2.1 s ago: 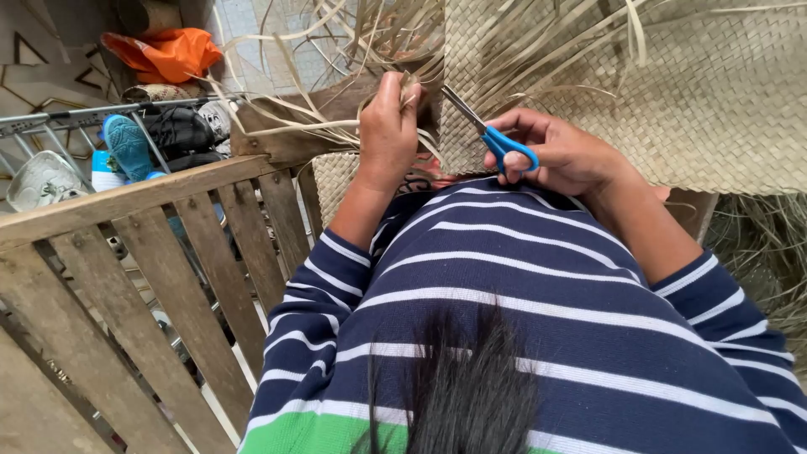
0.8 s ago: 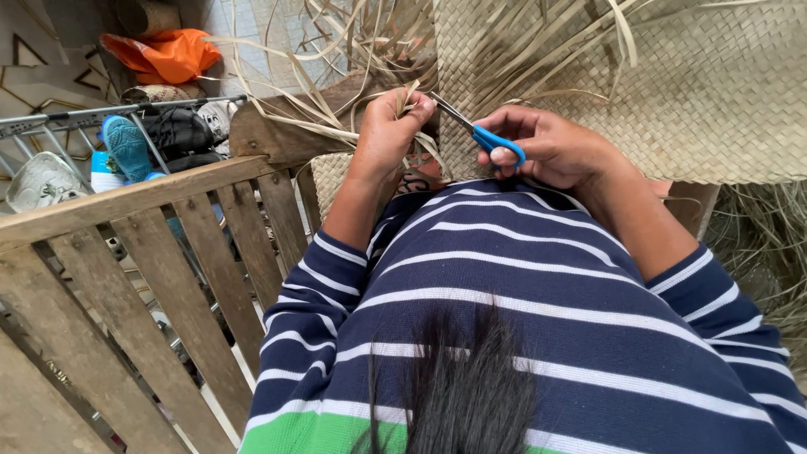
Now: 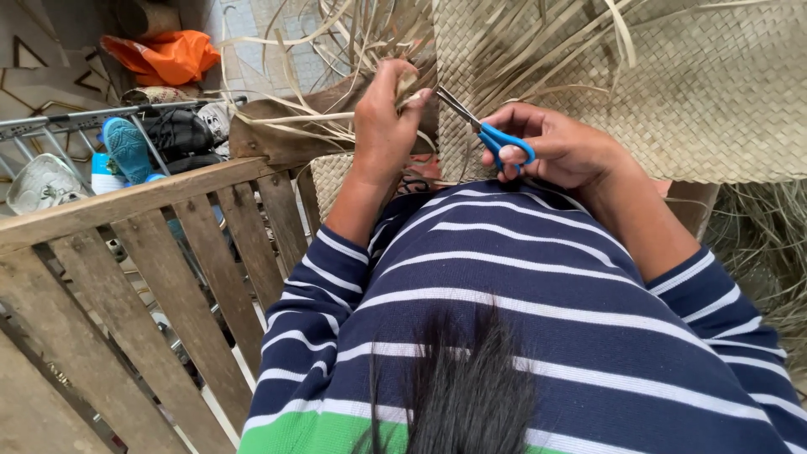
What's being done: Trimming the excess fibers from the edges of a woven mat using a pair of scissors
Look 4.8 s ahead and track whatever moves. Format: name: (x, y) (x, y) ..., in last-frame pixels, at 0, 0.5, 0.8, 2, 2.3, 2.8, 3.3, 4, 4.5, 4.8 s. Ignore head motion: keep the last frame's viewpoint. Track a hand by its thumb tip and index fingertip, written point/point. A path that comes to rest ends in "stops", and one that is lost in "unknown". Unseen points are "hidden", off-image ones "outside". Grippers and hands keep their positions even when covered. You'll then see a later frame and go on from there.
blue-handled scissors: (489, 134) (490, 137) (490, 137) (480, 135) (492, 126) (494, 118) (489, 138) (477, 145) (472, 142) (495, 117)
bunch of dried straw fibers: (405, 88) (406, 91) (405, 92) (390, 109) (391, 94) (399, 96) (405, 104) (411, 107) (413, 107) (400, 94)
left hand: (427, 96)/(416, 78) (427, 99)/(429, 100) (426, 101)/(428, 101) (432, 111)/(429, 112) (408, 88)/(407, 86) (426, 100)/(412, 101) (426, 112)/(430, 109) (424, 117)/(420, 112) (425, 116)/(422, 112) (415, 98)/(418, 80)
right hand: (509, 157)/(488, 131) (512, 160)/(487, 134) (513, 159)/(489, 136) (499, 159)/(474, 124) (514, 155)/(486, 125) (515, 146)/(488, 115) (510, 155)/(486, 134) (494, 158)/(476, 138) (483, 161)/(469, 137) (514, 140)/(490, 112)

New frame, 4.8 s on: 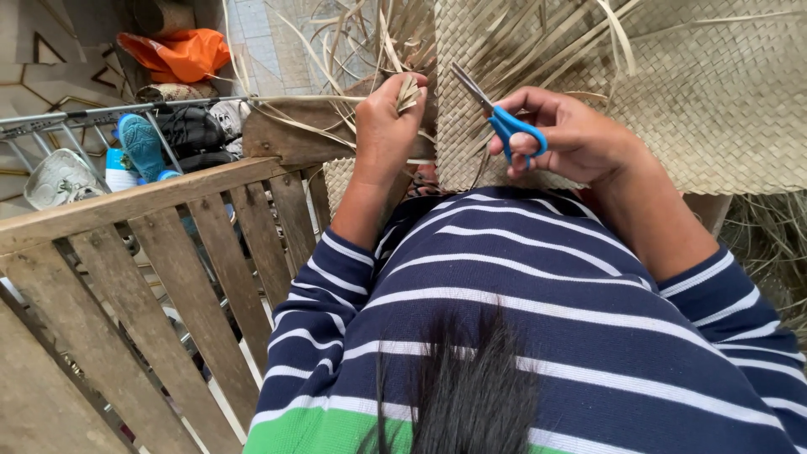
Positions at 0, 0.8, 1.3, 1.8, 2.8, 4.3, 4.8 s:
blue-handled scissors: (502, 120) (485, 133) (473, 127) (498, 114) (476, 121) (479, 116) (498, 105)
bunch of dried straw fibers: (406, 95) (400, 89) (390, 100) (388, 93) (393, 90) (392, 81) (381, 77)
left hand: (421, 99)/(425, 81) (424, 92)/(425, 95) (422, 89)/(424, 100) (404, 84)/(402, 88) (425, 94)/(427, 94) (421, 81)/(425, 85) (400, 66)/(400, 73)
right hand: (521, 143)/(497, 114) (507, 155)/(480, 131) (492, 140)/(471, 122) (523, 136)/(492, 105) (497, 140)/(474, 121) (499, 136)/(475, 114) (516, 126)/(493, 96)

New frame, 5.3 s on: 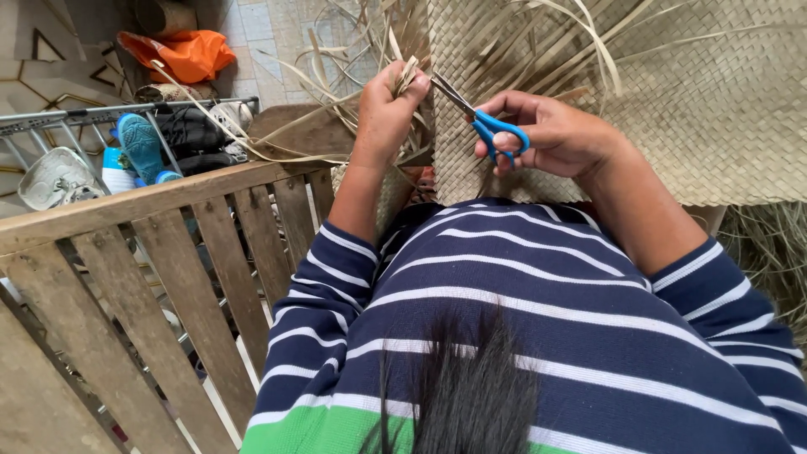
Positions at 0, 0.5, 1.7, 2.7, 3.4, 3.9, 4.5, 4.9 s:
blue-handled scissors: (484, 122) (476, 119) (477, 115) (478, 106) (465, 102) (475, 97) stops
bunch of dried straw fibers: (405, 78) (394, 88) (386, 72) (393, 73) (385, 76) (387, 76) (395, 70) (378, 68)
left hand: (422, 80)/(425, 86) (424, 90)/(429, 89) (414, 73)/(418, 79) (421, 69)/(422, 67) (414, 75)/(418, 78) (423, 71)/(413, 74) (412, 66)/(406, 48) (403, 64)/(407, 65)
right hand: (504, 142)/(480, 119) (493, 138)/(471, 118) (496, 135)/(476, 114) (497, 124)/(476, 101) (478, 120)/(463, 100) (493, 118)/(473, 93) (487, 114)/(469, 87) (486, 118)/(468, 98)

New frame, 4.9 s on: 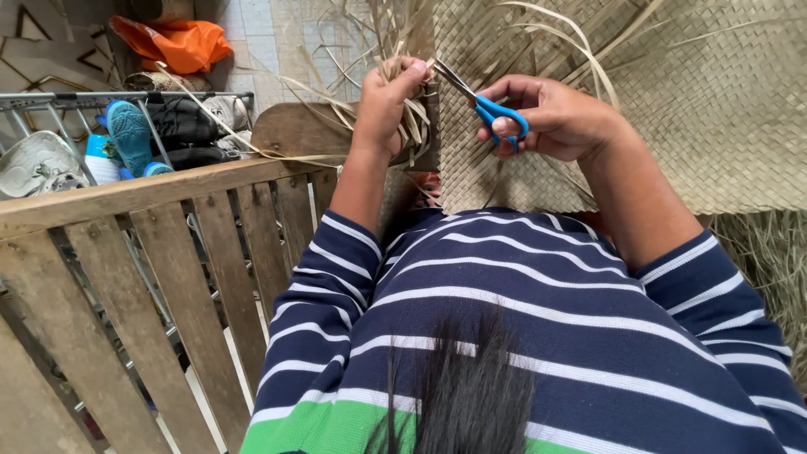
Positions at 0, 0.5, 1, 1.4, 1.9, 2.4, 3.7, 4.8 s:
blue-handled scissors: (485, 107) (479, 102) (484, 98) (491, 99) (480, 96) (482, 87) (481, 89) (480, 76)
bunch of dried straw fibers: (395, 71) (397, 76) (393, 76) (393, 65) (398, 69) (393, 72) (389, 55) (392, 45)
left hand: (420, 69)/(424, 71) (426, 78)/(427, 76) (422, 79)/(420, 78) (406, 50)/(410, 67) (424, 62)/(429, 69) (417, 64)/(421, 71) (420, 51)/(421, 45) (410, 39)/(413, 36)
right hand: (501, 127)/(482, 106) (494, 118)/(475, 100) (502, 117)/(483, 93) (508, 121)/(487, 93) (493, 114)/(476, 95) (497, 110)/(479, 82) (497, 108)/(479, 84) (495, 97)/(479, 70)

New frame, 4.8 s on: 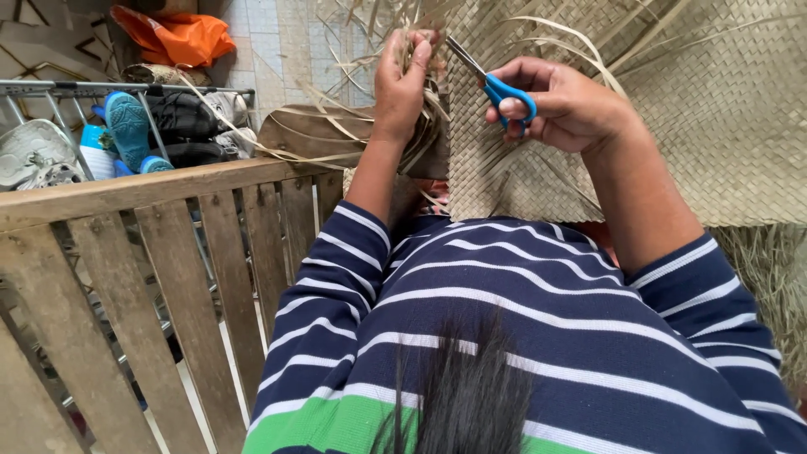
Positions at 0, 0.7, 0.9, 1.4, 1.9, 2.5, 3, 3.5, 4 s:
blue-handled scissors: (496, 88) (479, 78) (479, 75) (485, 82) (485, 78) (481, 77) (480, 75) (482, 75) (477, 58)
bunch of dried straw fibers: (407, 53) (400, 51) (396, 52) (399, 48) (399, 46) (396, 47) (403, 45) (393, 40) (403, 38)
left hand: (426, 48)/(428, 45) (426, 49)/(428, 43) (425, 49)/(427, 46) (422, 47)/(417, 28) (423, 44)/(428, 47) (423, 45)/(425, 51) (426, 48)/(432, 51) (403, 31)/(411, 39) (429, 36)/(420, 25)
right hand: (509, 109)/(494, 82) (490, 94)/(477, 74) (491, 93)/(477, 70) (497, 99)/(485, 76) (495, 96)/(486, 75) (492, 89)/(478, 76) (491, 86)/(476, 70) (495, 92)/(481, 71) (492, 72)/(479, 55)

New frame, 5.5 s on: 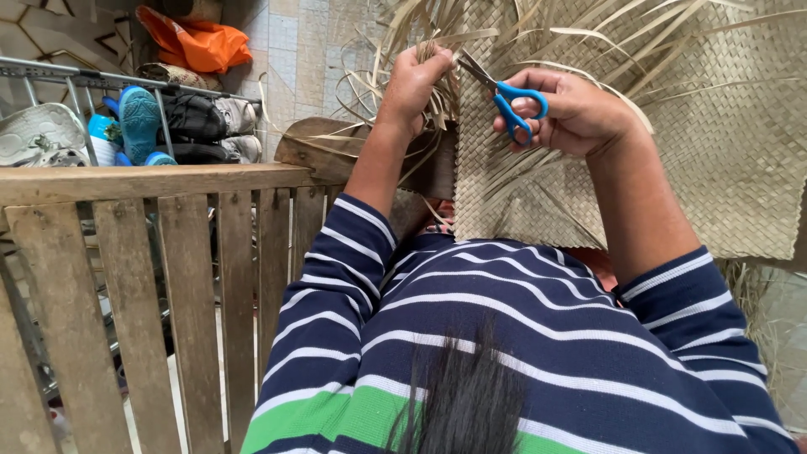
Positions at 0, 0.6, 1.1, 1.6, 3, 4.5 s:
blue-handled scissors: (504, 95) (500, 88) (509, 71) (512, 61) (493, 80) (493, 72)
bunch of dried straw fibers: (426, 54) (431, 54) (436, 62) (434, 57) (429, 45) (429, 36)
left hand: (449, 55)/(449, 65) (455, 59)/(455, 66) (467, 66)/(459, 65) (446, 64)/(455, 36) (451, 52)/(451, 54) (451, 38)/(452, 42)
right hand: (523, 107)/(506, 96) (515, 101)/(499, 85) (524, 90)/(509, 65) (522, 80)/(510, 55) (503, 90)/(491, 77) (507, 81)/(493, 70)

